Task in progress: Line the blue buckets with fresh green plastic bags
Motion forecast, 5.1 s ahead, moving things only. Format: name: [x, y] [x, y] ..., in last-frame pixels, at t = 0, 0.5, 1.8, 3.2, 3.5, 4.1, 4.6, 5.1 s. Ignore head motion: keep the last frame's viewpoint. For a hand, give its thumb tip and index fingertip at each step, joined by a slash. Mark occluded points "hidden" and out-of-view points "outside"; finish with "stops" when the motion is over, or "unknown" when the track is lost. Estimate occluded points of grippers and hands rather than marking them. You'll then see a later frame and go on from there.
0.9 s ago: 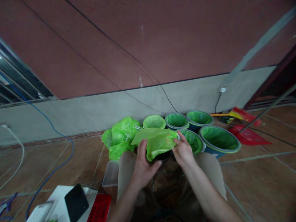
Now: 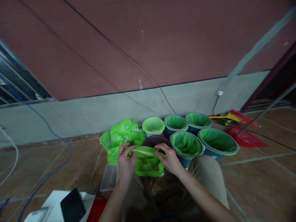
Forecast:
green plastic bag: [148, 161] [155, 160] [152, 141] [132, 141] [144, 139] [175, 130] [172, 133] [206, 144]
left hand: [134, 151]/[136, 147] [150, 163]/[148, 152] [124, 134]/[124, 132] [109, 144]/[108, 142] [112, 143]/[112, 142] [134, 134]/[136, 132] [133, 128]/[133, 126] [163, 144]/[169, 152]
right hand: [157, 152]/[153, 148] [166, 146]/[161, 144] [171, 129]/[171, 125] [152, 156]/[152, 155] [171, 152]/[169, 150] [204, 143]/[207, 146] [201, 159]/[212, 170] [172, 166]/[181, 176]

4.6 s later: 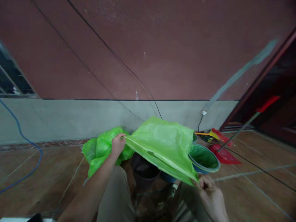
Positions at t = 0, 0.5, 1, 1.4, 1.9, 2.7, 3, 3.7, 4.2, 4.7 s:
green plastic bag: [164, 148] [195, 162] [204, 194] [206, 193] [206, 194] [184, 182] [186, 197] [180, 195] [172, 162] [158, 151]
left hand: [125, 139]/[126, 137] [154, 159]/[159, 168] [168, 168]/[168, 167] [162, 168]/[161, 161] [160, 170]/[165, 177] [154, 176]/[154, 180] [154, 182]/[153, 185] [147, 179]/[145, 184] [135, 156]/[134, 145] unknown
right hand: [191, 178]/[201, 190] [163, 185]/[172, 197] [152, 209]/[153, 215] [150, 210]/[151, 219] [150, 207]/[150, 216] outside/[189, 219] [203, 182]/[205, 181] [205, 178]/[203, 179] [209, 161]/[203, 150] [197, 162]/[191, 152]

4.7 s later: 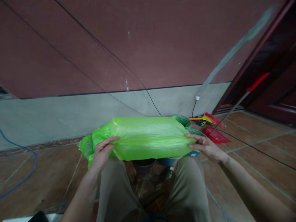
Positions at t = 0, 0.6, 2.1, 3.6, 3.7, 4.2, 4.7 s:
green plastic bag: [152, 139] [146, 141] [137, 151] [150, 150] [150, 151] [148, 154] [146, 154]
dark purple bucket: [144, 166] [144, 166] [145, 151] [143, 153] stops
right hand: [189, 146]/[184, 136] [184, 144]/[183, 143] [149, 152]/[148, 151] [162, 139]/[162, 142] [164, 140]/[164, 143] [149, 143]/[149, 141] [154, 138]/[153, 136]

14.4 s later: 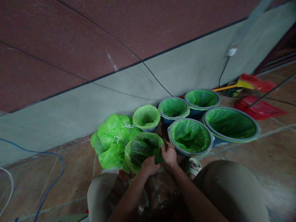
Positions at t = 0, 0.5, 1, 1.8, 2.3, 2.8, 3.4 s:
left hand: [161, 164]/[157, 160] [168, 165]/[165, 160] [162, 164]/[160, 159] [140, 167]/[140, 162] [137, 167]/[137, 161] [141, 164]/[142, 158] [140, 163]/[142, 155]
right hand: [163, 145]/[166, 143] [159, 139]/[158, 139] [158, 140]/[158, 139] [172, 142]/[172, 141] [152, 168]/[152, 166] [177, 147]/[178, 148] [179, 148]/[178, 148]

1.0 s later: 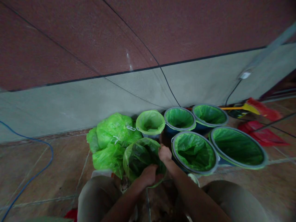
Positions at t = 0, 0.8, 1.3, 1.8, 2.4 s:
left hand: [163, 177]/[160, 170] [140, 176]/[139, 170] [135, 175]/[136, 168] [141, 173]/[141, 166] [140, 171]/[142, 162]
right hand: [161, 149]/[160, 147] [175, 154]/[174, 152] [151, 178]/[151, 177] [180, 161]/[181, 161] [182, 162]/[181, 161]

